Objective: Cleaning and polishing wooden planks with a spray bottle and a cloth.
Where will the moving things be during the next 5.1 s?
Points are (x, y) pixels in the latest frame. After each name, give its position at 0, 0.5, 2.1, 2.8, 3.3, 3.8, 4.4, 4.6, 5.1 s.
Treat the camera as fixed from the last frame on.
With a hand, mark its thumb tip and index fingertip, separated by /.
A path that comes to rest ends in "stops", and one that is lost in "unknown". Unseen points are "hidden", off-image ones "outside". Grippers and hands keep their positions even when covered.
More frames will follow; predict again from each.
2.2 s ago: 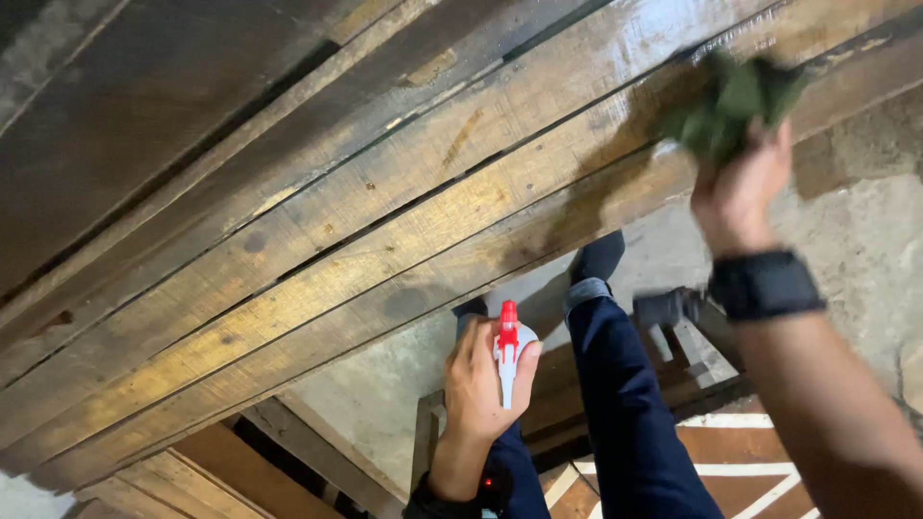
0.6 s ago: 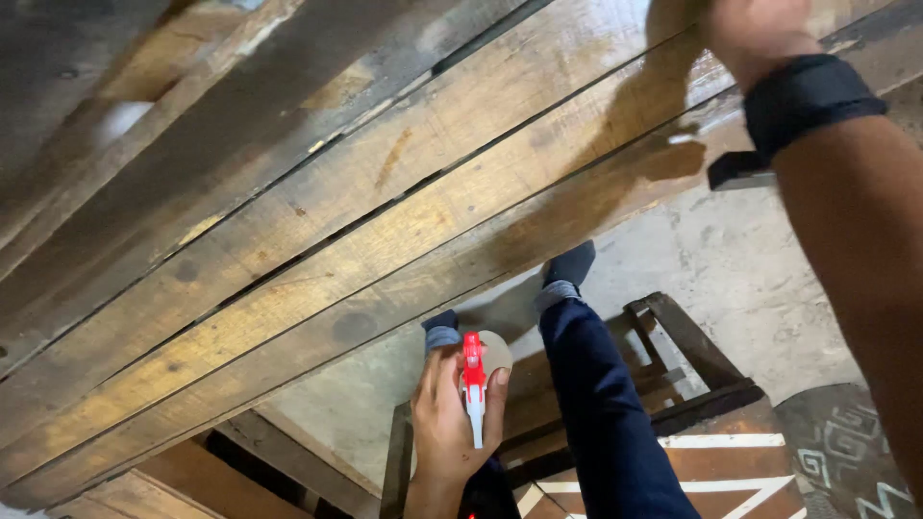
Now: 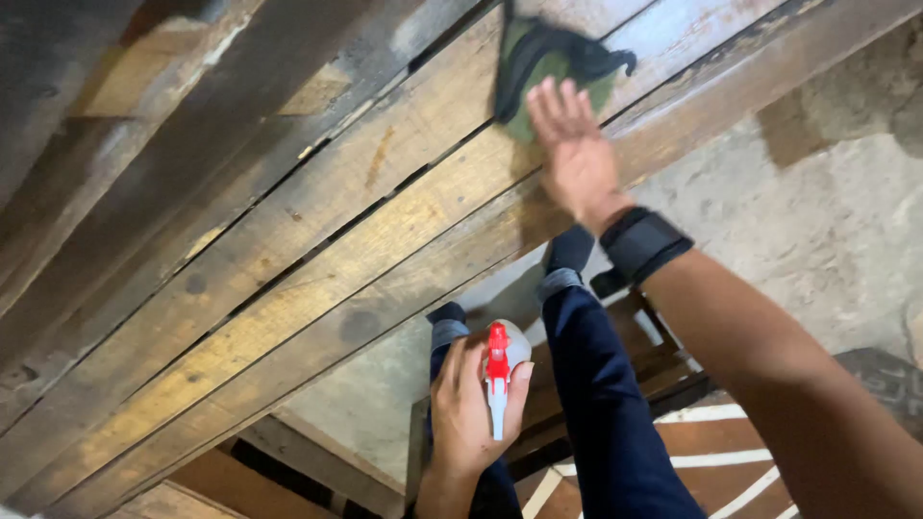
white spray bottle with red nozzle: (500, 366) (455, 386) (369, 462) (533, 367) (466, 393) (313, 436) (343, 434) (358, 434) (425, 447)
green and dark gray cloth: (551, 75) (476, 225) (420, 191) (546, 153) (640, 125) (426, 289) (421, 300) stops
left hand: (524, 362)/(497, 334) (481, 383)/(453, 356) (393, 450)/(359, 432) (555, 366)/(526, 339) (494, 392)/(463, 358) (339, 434)/(314, 401) (371, 434)/(343, 412) (387, 433)/(361, 414) (452, 456)/(426, 421)
right hand: (556, 151)/(535, 88) (499, 284)/(461, 254) (431, 227)/(399, 207) unknown

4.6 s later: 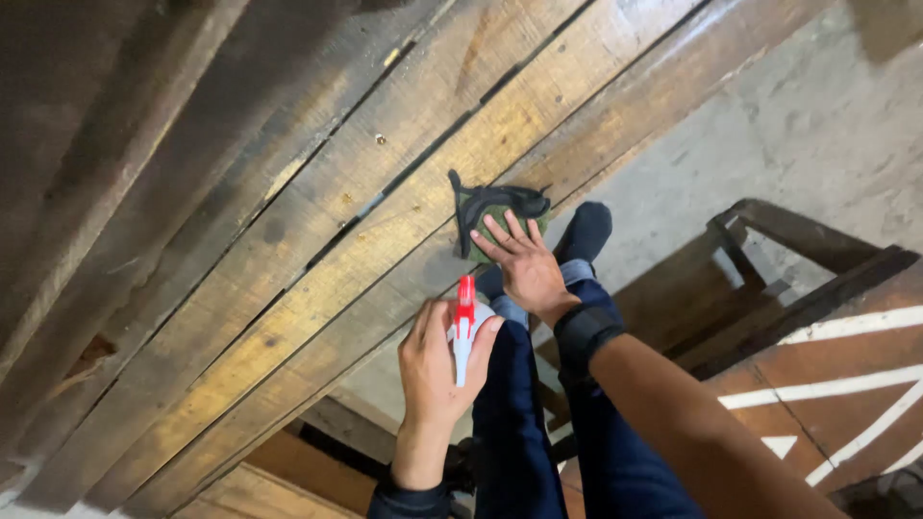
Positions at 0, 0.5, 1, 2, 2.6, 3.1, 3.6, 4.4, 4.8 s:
white spray bottle with red nozzle: (467, 324) (542, 329) (552, 300) (558, 300) (552, 316) (579, 295) (588, 282) (446, 346) (358, 361)
green and dark gray cloth: (498, 218) (495, 218) (530, 188) outside (526, 148) outside (616, 3) (452, 142) (437, 149)
left hand: (497, 319)/(466, 305) (574, 334)/(536, 303) (589, 307)/(549, 261) (586, 297)/(548, 266) (579, 310)/(537, 280) (607, 287)/(563, 255) (617, 281)/(572, 245) (476, 351)/(434, 311) (389, 365)/(352, 327)
right hand: (505, 266)/(474, 231) (505, 275)/(472, 235) (550, 238)/(518, 205) (654, 69)/outside (563, 175)/(526, 167) outside outside (481, 178)/(435, 158) unknown

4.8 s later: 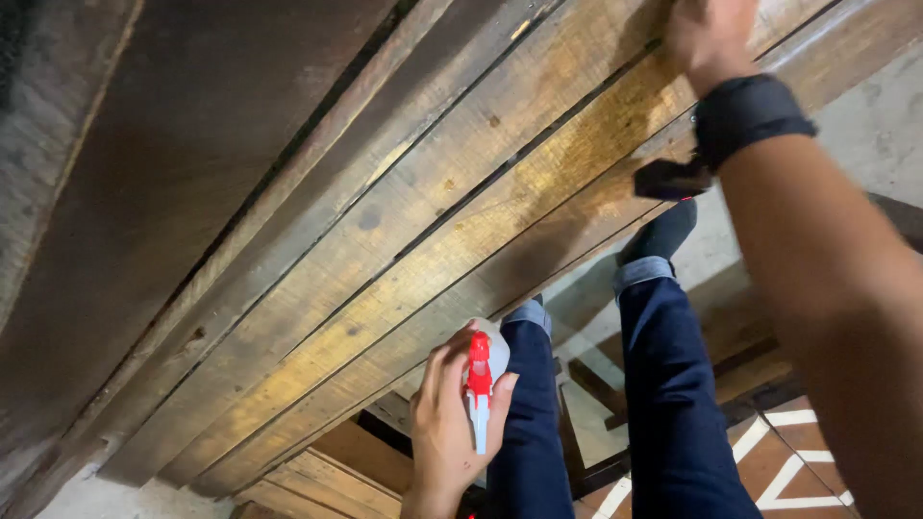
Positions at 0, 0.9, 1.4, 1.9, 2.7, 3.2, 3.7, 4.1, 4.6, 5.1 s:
white spray bottle with red nozzle: (482, 373) (525, 376) (680, 331) (707, 310) (659, 310) (631, 319) (637, 338) (643, 331) (667, 325) (717, 315)
green and dark gray cloth: (540, 147) (501, 160) (826, 125) outside outside outside (725, 161) (640, 195) hidden hidden
left hand: (512, 379)/(476, 338) (554, 379)/(516, 335) (717, 340)/(683, 287) (742, 314)/(698, 297) (682, 289)/(646, 283) (647, 305)/(607, 284) (654, 330)/(620, 302) (661, 329)/(626, 299) (685, 318)/(650, 292) (738, 309)/(704, 279)

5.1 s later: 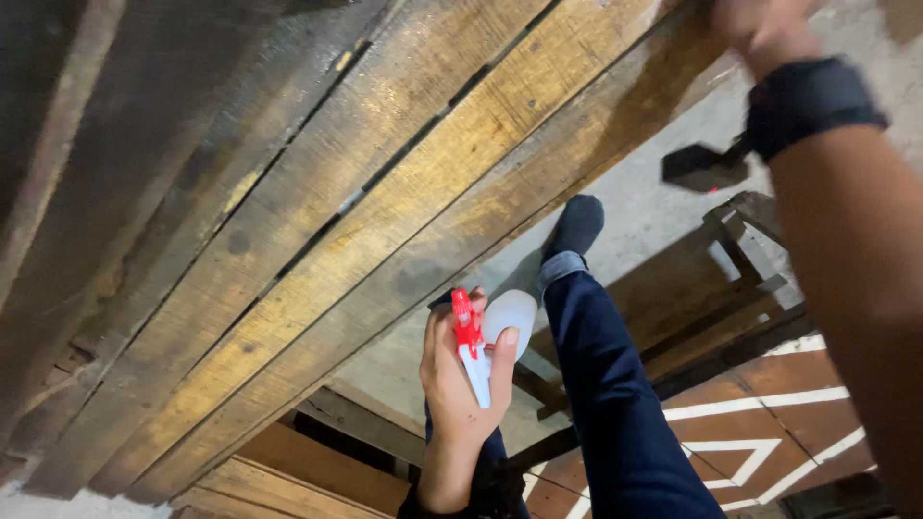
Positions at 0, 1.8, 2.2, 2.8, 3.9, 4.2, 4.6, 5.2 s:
white spray bottle with red nozzle: (487, 336) (354, 348) (387, 370) (249, 458) (352, 391) (392, 384) (422, 367) (387, 366)
green and dark gray cloth: hidden hidden hidden (274, 187) (576, 250) (595, 242) (597, 250) (511, 161)
left hand: (509, 327)/(476, 299) (395, 336)/(360, 306) (437, 354)/(397, 324) (315, 423)/(271, 400) (411, 374)/(375, 344) (441, 374)/(404, 353) (471, 354)/(434, 327) (434, 351)/(398, 328)

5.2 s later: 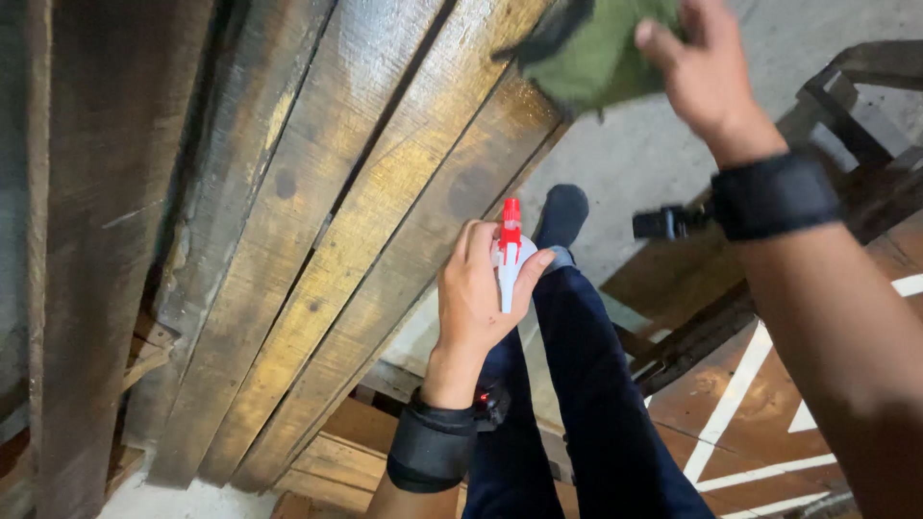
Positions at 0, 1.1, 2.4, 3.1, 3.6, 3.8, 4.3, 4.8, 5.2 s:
white spray bottle with red nozzle: (512, 255) (352, 311) (273, 310) (282, 290) (230, 260) stops
green and dark gray cloth: (598, 50) outside hidden (424, 189) (470, 166) (472, 173) (524, 141) (482, 109) (427, 174)
left hand: (550, 254)/(506, 234) (377, 312)/(327, 291) (291, 319)/(220, 323) (309, 305)/(264, 301) (393, 326)/(362, 296) (415, 274)/(348, 210) (393, 180)/(391, 107) (305, 271)/(326, 211) (303, 348)/(303, 284)
right hand: (642, 44)/(638, 20) (511, 33)/outside outside (431, 259)/(401, 235) (512, 217)/(497, 203) (539, 195)/(507, 186) (663, 110)/(591, 105) (674, 120)/outside (634, 164)/outside

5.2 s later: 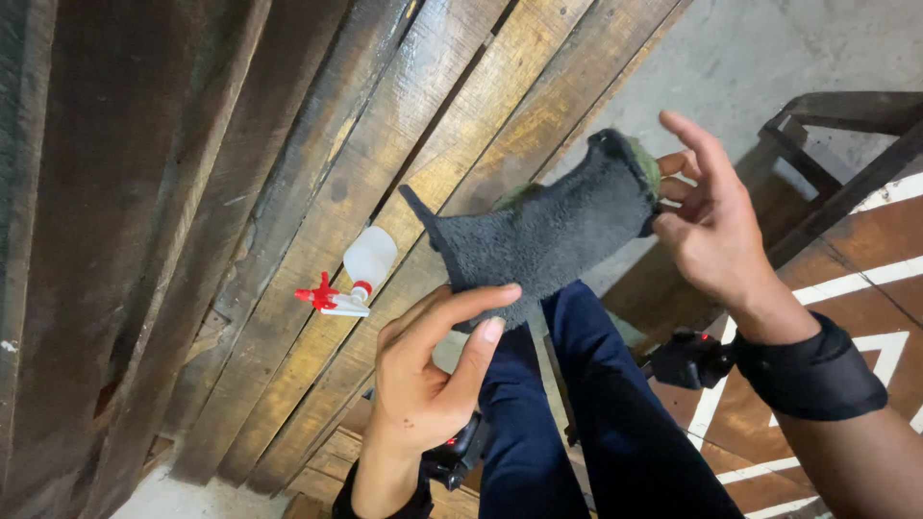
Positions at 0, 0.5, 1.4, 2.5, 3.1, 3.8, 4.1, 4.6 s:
white spray bottle with red nozzle: (362, 271) (362, 271) (362, 271) (362, 271) (362, 271) (336, 299) (330, 298) (413, 334)
green and dark gray cloth: (541, 234) (522, 240) (540, 281) (551, 213) (590, 209) (532, 236) (538, 233) (621, 207)
left hand: (494, 320)/(507, 287) (465, 320)/(464, 261) (415, 312)/(417, 305) (578, 325)/(568, 249) (404, 326)/(394, 315) (356, 308)/(308, 291) (338, 300)/(298, 281) (417, 327)/(411, 288)
right hand: (655, 230)/(666, 116) (633, 220)/(633, 157) (668, 238)/(659, 249) (596, 257)/(587, 218) (650, 209)/(629, 221) (576, 238)/(549, 220) (582, 241)/(559, 225) (667, 220)/(644, 206)

